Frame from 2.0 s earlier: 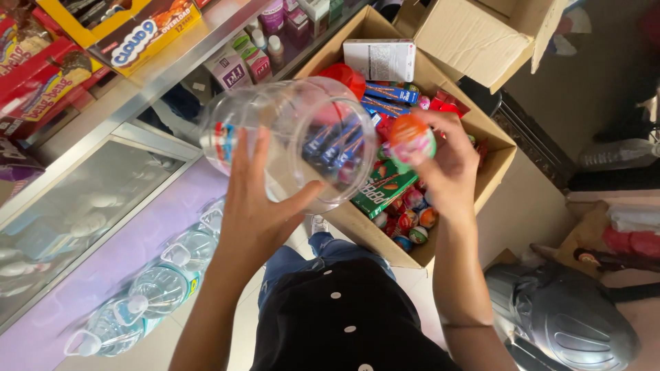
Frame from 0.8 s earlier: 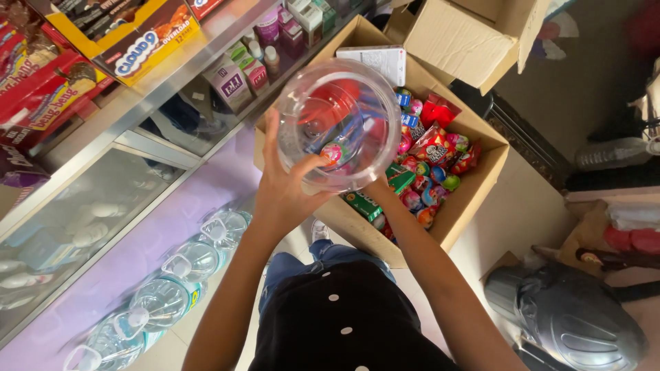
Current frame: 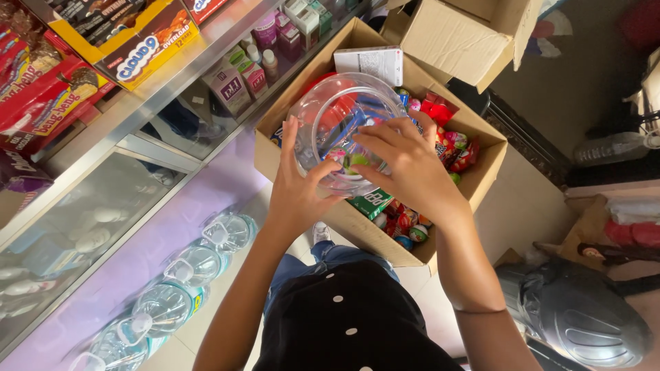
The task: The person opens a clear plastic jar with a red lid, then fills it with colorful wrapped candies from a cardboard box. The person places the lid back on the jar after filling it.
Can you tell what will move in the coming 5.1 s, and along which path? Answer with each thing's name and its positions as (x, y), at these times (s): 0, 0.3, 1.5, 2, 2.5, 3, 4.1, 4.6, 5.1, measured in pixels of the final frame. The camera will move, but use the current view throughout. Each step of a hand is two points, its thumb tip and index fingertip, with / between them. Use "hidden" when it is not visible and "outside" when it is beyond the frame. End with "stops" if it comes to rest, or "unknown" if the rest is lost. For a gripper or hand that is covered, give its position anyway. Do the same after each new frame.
orange and mint candy egg: (336, 158) (341, 154) hidden (350, 159) (343, 164) (340, 165) (342, 168) (335, 169) (343, 172)
green and purple candy egg: (358, 164) (321, 130) (335, 132) (346, 136) (344, 140) (341, 142) (341, 145) (335, 145) (340, 148)
pink and green candy egg: hidden hidden (339, 164) (330, 123) (330, 124) (329, 121) (327, 122) (319, 123) (323, 128)
blue and pink candy egg: hidden hidden hidden hidden hidden (422, 125) (352, 127) (346, 127) (347, 129)
red and blue candy egg: hidden hidden hidden hidden hidden hidden hidden (408, 168) (367, 141)
left hand: (347, 193)/(337, 166) (345, 190)/(330, 160) (338, 204)/(333, 181) (334, 199)/(320, 178) (329, 200)/(330, 158) (333, 189)/(330, 128) (329, 200)/(327, 155) (333, 201)/(331, 159) (340, 197)/(332, 151)
right hand: (358, 167)/(358, 139) (441, 102)/(432, 101) (348, 174)/(338, 151) (434, 132)/(432, 132) (384, 175)/(390, 161) (412, 138)/(432, 104) (394, 182)/(413, 172) (410, 166)/(426, 165) (361, 154)/(371, 123)

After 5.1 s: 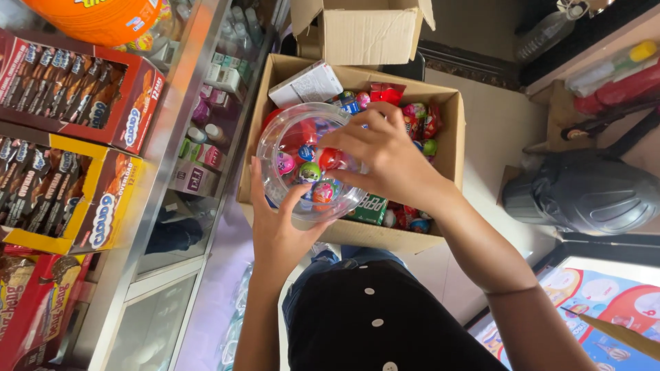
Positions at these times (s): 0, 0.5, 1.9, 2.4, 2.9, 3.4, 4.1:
clear plastic jar: (313, 162) (307, 158) (300, 151) (296, 153) (304, 157) (315, 152) (305, 155)
orange and mint candy egg: (324, 194) (329, 182) hidden (322, 174) (330, 175) stops
green and purple candy egg: (309, 173) (315, 162) hidden (306, 157) (315, 157) (309, 161) (311, 165)
pink and green candy egg: (285, 163) (283, 158) (268, 159) (275, 157) (284, 155) stops
blue and pink candy egg: (307, 153) (316, 140) hidden (311, 137) (321, 138) stops
red and blue candy egg: (331, 159) (295, 142) (280, 144) (288, 140) (298, 140) stops
green and orange candy egg: hidden hidden (297, 161) (299, 185) (306, 185) (302, 194) (307, 187)
orange and teal candy egg: hidden hidden hidden hidden hidden (377, 96) (282, 176)
left hand: (333, 216)/(304, 182) (328, 213)/(292, 182) (328, 203)/(285, 169) (322, 206)/(276, 175) (324, 212)/(287, 180) (334, 204)/(295, 174) (330, 207)/(288, 177)
right hand: (332, 173)/(326, 142) (388, 125)/(388, 121) (309, 186)/(292, 144) (400, 108)/(397, 101) (383, 153)/(394, 140) (372, 107)/(384, 80) (400, 147)/(398, 139)

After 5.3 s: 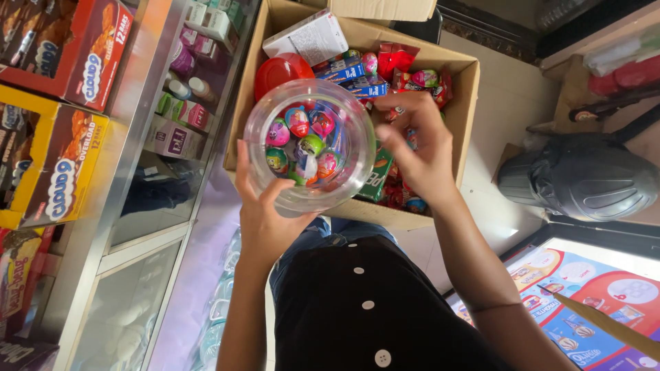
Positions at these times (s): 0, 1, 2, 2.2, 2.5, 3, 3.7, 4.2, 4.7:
clear plastic jar: (308, 145) (175, 154) (205, 159) (242, 139) (310, 105) (290, 117) (294, 122) (295, 122) (301, 126)
green Pepero box: (377, 173) (342, 140) hidden hidden hidden (229, 144) stops
orange and mint candy egg: (329, 165) hidden hidden (298, 160) (302, 157) (307, 153) (307, 159) (310, 157) (308, 162)
green and purple candy egg: (310, 146) (245, 121) (261, 132) (283, 129) (328, 131) (291, 137) (293, 138) stops
pink and green candy egg: (276, 133) (205, 117) (218, 133) (244, 119) (295, 121) (259, 126) hidden hidden hidden
blue and pink candy egg: (322, 124) hidden hidden hidden (338, 104) (298, 113) (298, 117) (301, 116) (300, 123)
red and blue candy egg: (297, 121) (216, 95) (236, 106) (263, 99) (313, 106) (275, 113) (273, 116) (277, 114) (275, 121)
orange and teal candy egg: (275, 160) hidden (231, 159) (253, 150) (296, 146) hidden hidden hidden hidden
left hand: (321, 206)/(292, 185) (255, 208)/(155, 232) (266, 225)/(180, 235) (289, 217)/(208, 208) (334, 177)/(280, 144) (311, 177)/(274, 151) (317, 180)/(284, 153) stops
right hand: (371, 137)/(382, 108) (354, 149)/(362, 121) (309, 159)/(311, 140) (318, 177)/(312, 170) (326, 180)/(317, 170) (342, 160)/(342, 142) (332, 126)/(332, 107) (323, 186)/(315, 172) (365, 135)/(367, 129)

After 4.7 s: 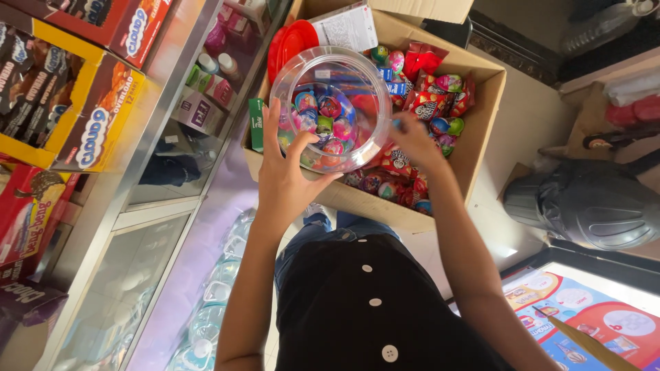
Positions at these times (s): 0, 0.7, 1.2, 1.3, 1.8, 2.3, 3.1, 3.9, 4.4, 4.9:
blue and white candy egg: (397, 126) (310, 120) (313, 118) (312, 118) (313, 118) hidden hidden hidden hidden hidden
purple and orange candy egg: hidden hidden hidden hidden (439, 108) (331, 113) (343, 130) (349, 136) stops
mint and orange candy egg: hidden hidden hidden hidden hidden hidden (427, 85) (323, 93) stops
light blue and red candy egg: hidden hidden hidden hidden hidden hidden hidden (422, 147) (371, 116) (335, 113)
right hand: (386, 128)/(388, 122) (407, 90)/(404, 87) (366, 187)/(360, 162) (373, 193)/(367, 171) (445, 116)/(441, 93) (402, 93)/(406, 78) (416, 101)/(436, 71) (417, 152)/(421, 131) (367, 138)/(380, 96) (417, 143)/(425, 124)

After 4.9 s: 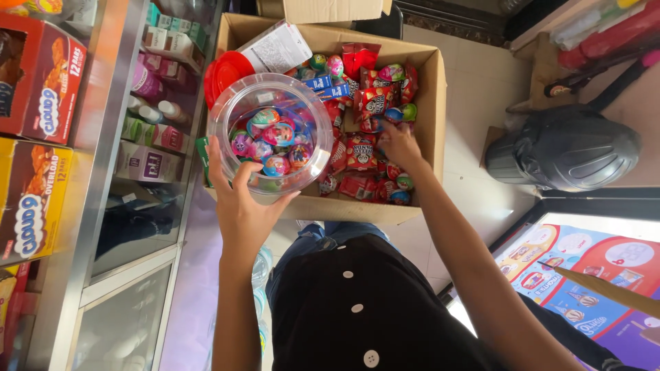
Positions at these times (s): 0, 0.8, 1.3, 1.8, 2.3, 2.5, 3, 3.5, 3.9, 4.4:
clear plastic jar: (269, 135) (320, 136) (304, 141) (314, 143) (305, 141) stops
purple and orange candy egg: (300, 156) (329, 164) (324, 161) (330, 164) (326, 160) stops
mint and orange candy egg: (264, 121) (304, 120) (295, 123) (302, 125) (297, 123) stops
light blue and red candy egg: (278, 134) (318, 139) (319, 137) (324, 141) (321, 138) stops
orange and blue candy egg: hidden (342, 135) (309, 173) hidden hidden hidden hidden hidden hidden hidden
green and white candy egg: hidden hidden hidden (402, 180) (402, 180) (404, 166) (411, 118) (276, 132) stops
blue and teal candy egg: hidden hidden hidden (399, 200) (399, 200) (399, 200) (399, 200) (399, 200) (394, 176) (384, 128)
left hand: (296, 193)/(257, 164) (335, 192)/(308, 160) (320, 196)/(285, 166) (326, 200)/(296, 167) (320, 198)/(289, 171) (317, 199)/(287, 169) stops
right hand: (380, 142)/(383, 123) (343, 156)/(358, 111) (389, 176)/(390, 150) (419, 124)/(420, 97) (387, 142)/(393, 122) (393, 190)/(390, 164) (403, 125)/(405, 105) (381, 152)/(386, 144) (395, 200)/(391, 183) (398, 119)/(389, 102)

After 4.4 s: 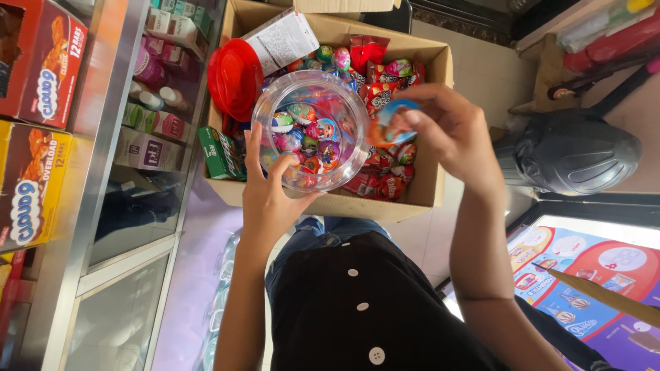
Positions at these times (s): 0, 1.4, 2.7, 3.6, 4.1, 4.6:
dark blue and red candy egg: hidden (351, 110) (298, 113) stops
lime green candy egg: hidden hidden hidden hidden (397, 95) (278, 124)
right hand: (409, 113)/(399, 96) (342, 113)/(340, 91) (437, 56)/(407, 60) (398, 132)/(404, 110) (396, 84)/(395, 84) (364, 75)/(356, 60)

